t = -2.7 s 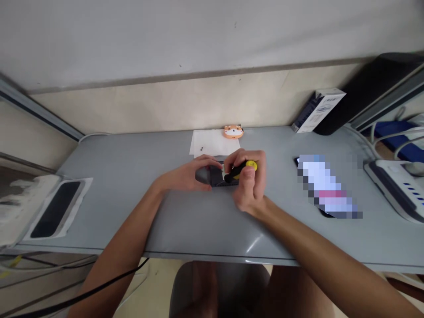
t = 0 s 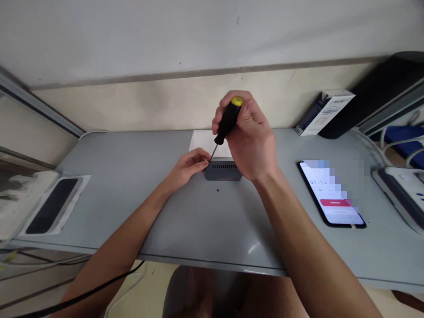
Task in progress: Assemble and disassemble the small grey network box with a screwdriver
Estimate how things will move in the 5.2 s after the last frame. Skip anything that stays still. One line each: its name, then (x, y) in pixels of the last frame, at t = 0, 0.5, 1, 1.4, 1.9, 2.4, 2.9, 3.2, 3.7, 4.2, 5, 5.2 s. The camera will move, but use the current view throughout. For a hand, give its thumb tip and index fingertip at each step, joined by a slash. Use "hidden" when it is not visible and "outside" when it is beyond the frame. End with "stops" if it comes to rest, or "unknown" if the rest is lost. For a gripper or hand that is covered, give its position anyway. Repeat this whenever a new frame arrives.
black and yellow screwdriver: (224, 129) (226, 131) (227, 132) (229, 127) (229, 131) (238, 128) (238, 165) (226, 169) (252, 153) (225, 171) (227, 168) (222, 173)
left hand: (210, 162)/(210, 162) (209, 162)/(210, 163) (210, 160)/(210, 162) (212, 159)/(212, 161) (214, 161)/(212, 163) (214, 163)/(213, 163) (208, 157)/(207, 157) (197, 150)/(198, 151) (219, 174)/(219, 169) (207, 158)/(208, 158) (206, 192)/(207, 193) (208, 195)/(210, 191)
right hand: (241, 88)/(226, 109) (258, 81)/(228, 105) (283, 75)/(230, 106) (253, 87)/(228, 96) (279, 83)/(232, 104) (296, 75)/(246, 104) (259, 124)/(241, 150) (237, 137)/(225, 158) (280, 115)/(260, 141) (235, 139)/(224, 161) (241, 134)/(228, 158) (230, 143)/(219, 163)

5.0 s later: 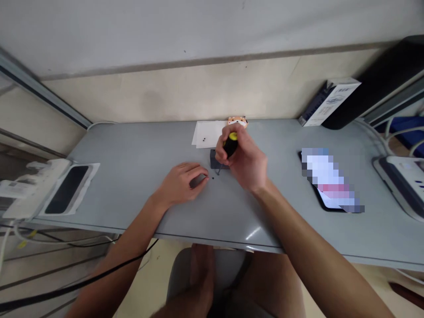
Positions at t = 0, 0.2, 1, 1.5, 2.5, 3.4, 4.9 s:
black and yellow screwdriver: (228, 150) (223, 154) (246, 140) (251, 138) (266, 140) (287, 141) (262, 140)
grey network box body with circuit board: (217, 160) (217, 160) (217, 160) (217, 160) (227, 164) (230, 168) (218, 163)
grey network box cover: (218, 163) (218, 163) (218, 163) (218, 163) (230, 160) (234, 163) (247, 161)
left hand: (208, 177)/(209, 179) (210, 181)/(212, 177) (204, 160)/(204, 162) (207, 142)/(206, 144) (222, 156)/(224, 151) (222, 153)/(226, 149) (207, 153)/(216, 155)
right hand: (242, 116)/(230, 141) (232, 125)/(221, 147) (275, 101)/(257, 126) (279, 104)/(268, 120) (283, 107)/(275, 129) (308, 114)/(294, 134) (289, 110)/(277, 134)

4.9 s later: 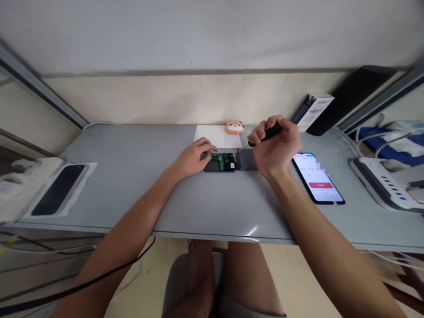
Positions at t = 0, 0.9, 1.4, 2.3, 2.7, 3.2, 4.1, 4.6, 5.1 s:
black and yellow screwdriver: (261, 138) (251, 141) (251, 135) (245, 130) (244, 129) (244, 127) (243, 128) (245, 127) (248, 128)
left hand: (208, 153)/(217, 155) (221, 170)/(225, 161) stops
right hand: (283, 112)/(274, 133) (270, 114)/(260, 135) (266, 108)/(259, 128) (259, 98)/(249, 119) (261, 98)/(250, 119) (262, 96)/(251, 118) (260, 97)/(248, 119) (265, 96)/(250, 119) (266, 97)/(252, 122)

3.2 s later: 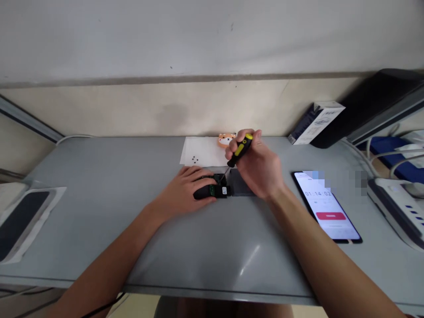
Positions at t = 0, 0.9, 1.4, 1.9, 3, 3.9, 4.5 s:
right hand: (259, 119)/(246, 143) (257, 120)/(243, 143) (264, 117)/(244, 144) (265, 118)/(247, 149) (269, 117)/(246, 152) (273, 114)/(248, 154) (271, 114)/(249, 153)

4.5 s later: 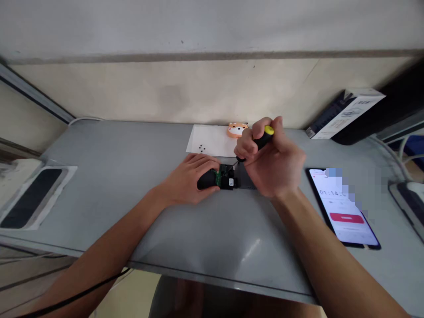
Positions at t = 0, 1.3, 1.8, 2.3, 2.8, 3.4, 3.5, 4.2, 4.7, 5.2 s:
black and yellow screwdriver: (252, 147) (257, 145) (260, 145) (258, 148) (256, 151) (247, 150) (243, 147) (246, 146) stops
tiny reddish screw: hidden (209, 160) (216, 154) (223, 148) stops
left hand: (217, 185)/(219, 175) (210, 161)/(210, 166) (222, 148)/(221, 153) (211, 164)/(223, 168) (202, 176)/(211, 179) (220, 187)/(221, 179) (220, 187)/(221, 178) (219, 186)/(219, 181) (220, 187)/(218, 180) (222, 188)/(219, 180)
right hand: (297, 92)/(263, 140) (287, 104)/(278, 133) (290, 99)/(274, 136) (283, 102)/(270, 138) (287, 103)/(272, 141) (267, 109)/(261, 137) (266, 109)/(257, 134) (279, 102)/(255, 130) (275, 105)/(254, 130) (272, 106)/(255, 129)

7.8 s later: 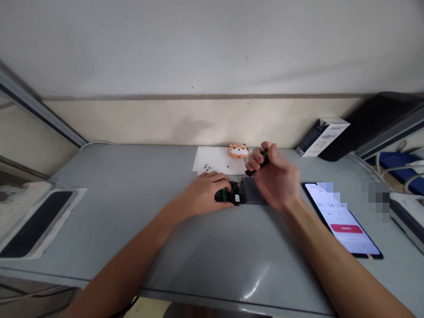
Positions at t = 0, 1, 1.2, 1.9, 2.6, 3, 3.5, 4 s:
left hand: (231, 205)/(229, 195) (229, 202)/(230, 196) (229, 201)/(229, 196) (227, 201)/(228, 187) stops
right hand: (271, 137)/(266, 152) (267, 136)/(263, 154) (267, 136)/(255, 151) (270, 136)/(257, 156) stops

